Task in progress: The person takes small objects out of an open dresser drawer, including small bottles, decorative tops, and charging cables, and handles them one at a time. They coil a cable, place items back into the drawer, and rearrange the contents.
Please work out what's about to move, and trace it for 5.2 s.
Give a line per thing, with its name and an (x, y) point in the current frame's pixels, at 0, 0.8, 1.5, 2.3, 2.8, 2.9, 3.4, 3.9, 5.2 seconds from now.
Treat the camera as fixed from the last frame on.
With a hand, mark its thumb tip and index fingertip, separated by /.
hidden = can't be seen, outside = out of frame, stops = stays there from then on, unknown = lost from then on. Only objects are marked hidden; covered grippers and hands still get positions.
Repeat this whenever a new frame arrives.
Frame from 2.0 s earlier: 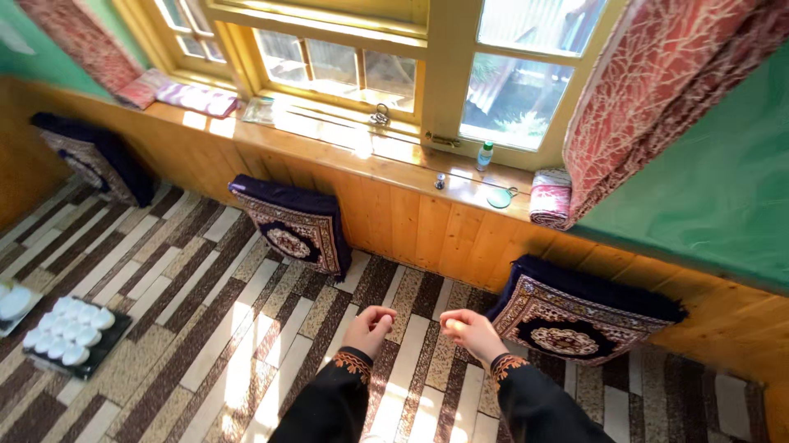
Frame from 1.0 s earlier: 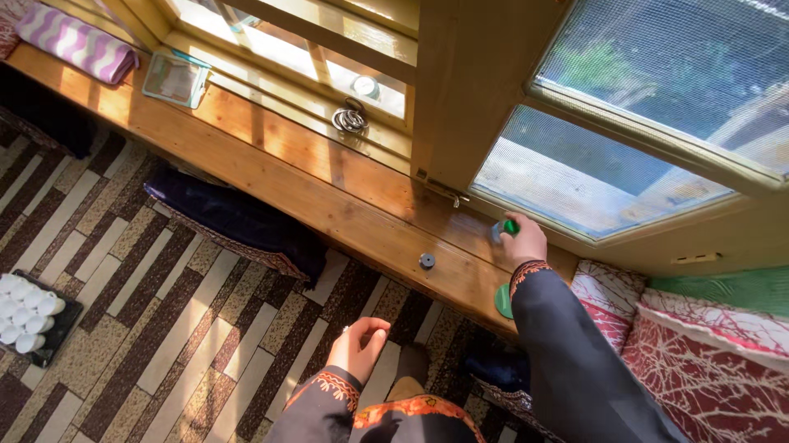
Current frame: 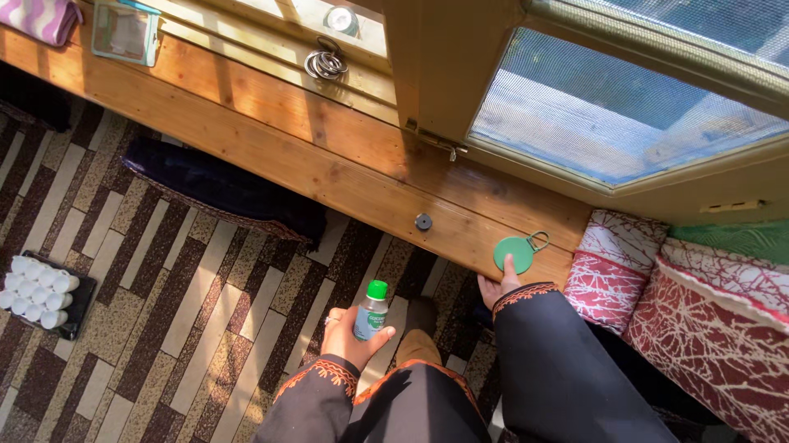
small clear bottle with green cap: (371, 311) outside outside outside outside outside outside outside outside
round green disc with metal loop: (513, 255) outside outside outside outside outside outside outside outside
left hand: (391, 332)/(370, 314) outside/(348, 433) outside outside outside outside outside outside outside
right hand: (510, 243)/(494, 248) outside/(385, 429) outside outside outside outside outside outside outside

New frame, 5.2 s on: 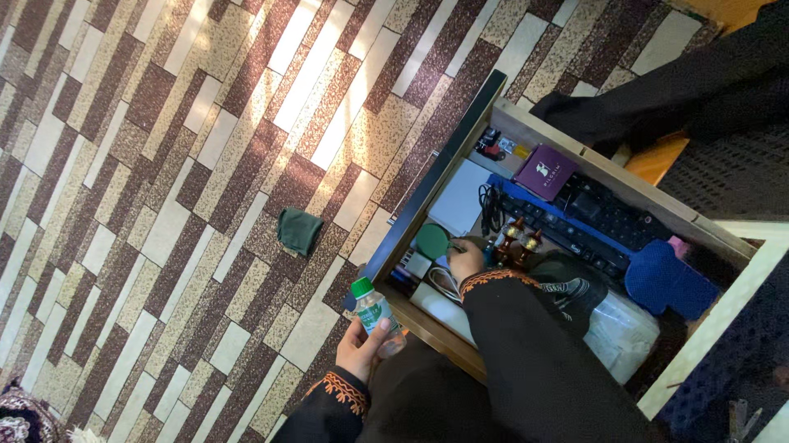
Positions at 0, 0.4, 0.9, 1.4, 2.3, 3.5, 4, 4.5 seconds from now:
small clear bottle with green cap: (376, 316) (377, 312) (385, 304) (463, 248) (486, 147) (500, 145) (500, 145) hidden
left hand: (388, 312)/(389, 299) (387, 310)/(388, 297) (405, 308)/(389, 288) (420, 289)/(407, 248) (422, 276)/(413, 229) (345, 253)/(352, 238) (259, 238)/(269, 226) (236, 115)/(246, 106)
right hand: (442, 234)/(444, 227) (454, 239)/(455, 229) (447, 242)/(443, 227) (454, 240)/(473, 232) (483, 138)/(506, 124) (434, 231)/(447, 208) (414, 222)/(436, 198) (424, 134)/(450, 122)

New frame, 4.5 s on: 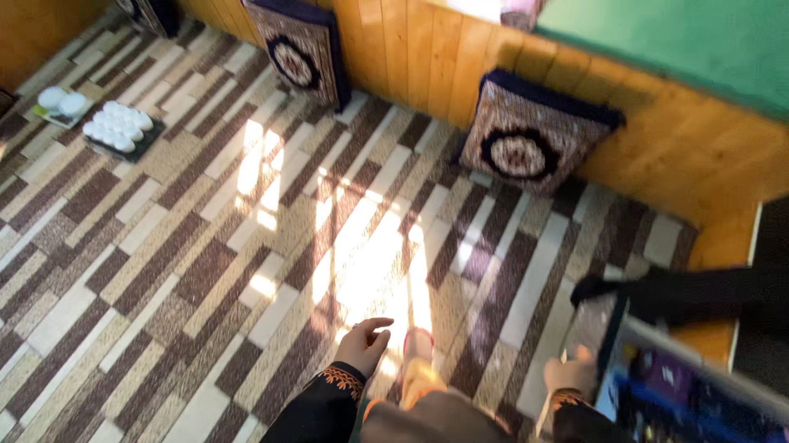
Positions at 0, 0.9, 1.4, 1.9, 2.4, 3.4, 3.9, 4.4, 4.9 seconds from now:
coiled silver-grey cable: hidden outside outside outside outside outside (285, 130) (229, 325) outside
left hand: (388, 334)/(391, 322) (314, 77)/(321, 79) (332, 21)/(337, 22) outside outside (366, 39)/(377, 34) (292, 157)/(338, 176) (234, 351)/(262, 358) outside
right hand: (559, 350)/(575, 338) (360, 58)/(360, 56) outside/(413, 3) (434, 7)/(439, 15) (429, 28)/(429, 35) (388, 39)/(389, 48) (301, 167)/(305, 174) (234, 339)/(231, 345) outside

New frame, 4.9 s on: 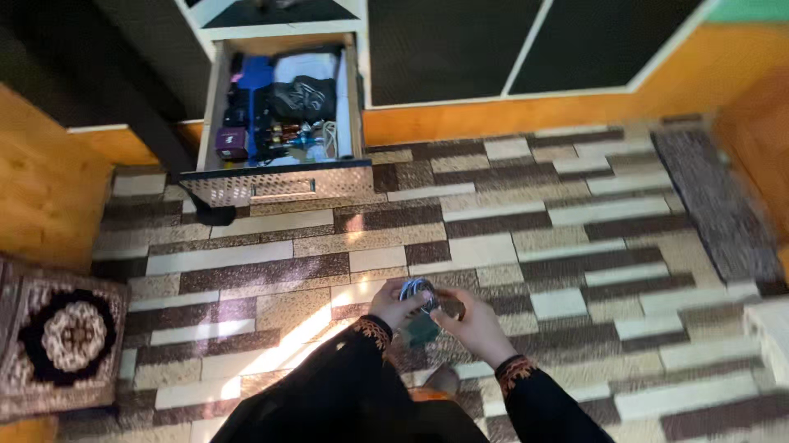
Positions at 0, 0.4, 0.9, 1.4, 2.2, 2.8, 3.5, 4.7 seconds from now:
small metal knob: hidden (433, 186) (406, 96) (343, 72) (314, 105) (257, 105) (239, 126) hidden
coiled silver-grey cable: (417, 295) (403, 196) (318, 144) (299, 150) (293, 165) (283, 161) (283, 161) hidden
left hand: (430, 288)/(412, 279) (408, 194)/(395, 204) (308, 142)/(308, 155) (294, 156)/(290, 181) (293, 171)/(289, 185) (303, 196)/(287, 208) (316, 186)/(298, 200) (318, 206)/(310, 217)
right hand: (434, 315)/(442, 289) (420, 210)/(419, 196) (396, 112)/(393, 116) (340, 100)/(335, 104) (322, 120)/(318, 125) (276, 130)/(262, 134) (260, 148)/(251, 152) (292, 175)/(289, 183)

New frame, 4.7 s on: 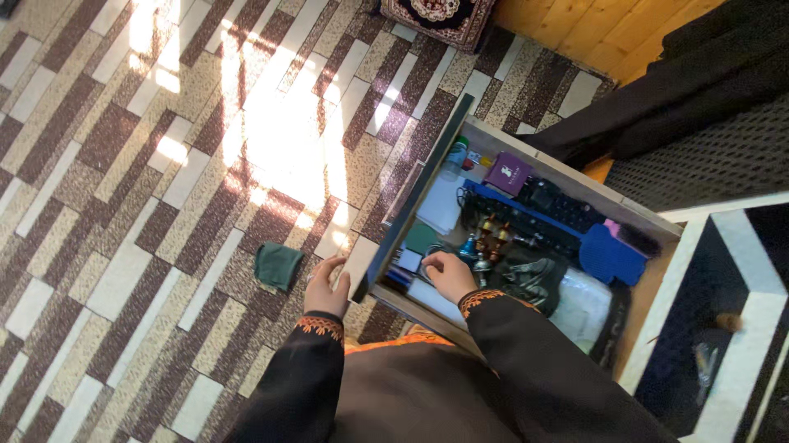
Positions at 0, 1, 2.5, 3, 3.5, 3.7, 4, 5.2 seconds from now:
left hand: (349, 267)/(346, 252) (249, 194)/(254, 185) outside outside outside outside outside outside
right hand: (424, 263)/(423, 255) (345, 175)/(354, 160) outside outside outside outside outside outside

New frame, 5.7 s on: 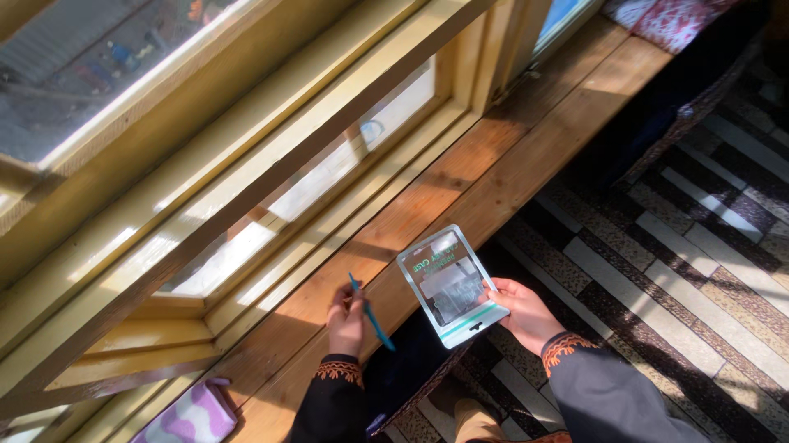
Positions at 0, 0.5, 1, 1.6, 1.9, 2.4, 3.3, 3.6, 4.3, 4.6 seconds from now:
clear plastic pouch with teal edge: (451, 285) (689, 332) outside outside outside outside outside outside outside outside
thin blue pen-like stick: (371, 314) (753, 384) outside outside outside outside outside outside outside outside
left hand: (363, 284)/(362, 277) (648, 322)/(648, 316) outside outside outside outside outside outside outside outside
right hand: (490, 291)/(483, 284) (708, 343)/(692, 326) outside outside outside outside outside outside outside outside

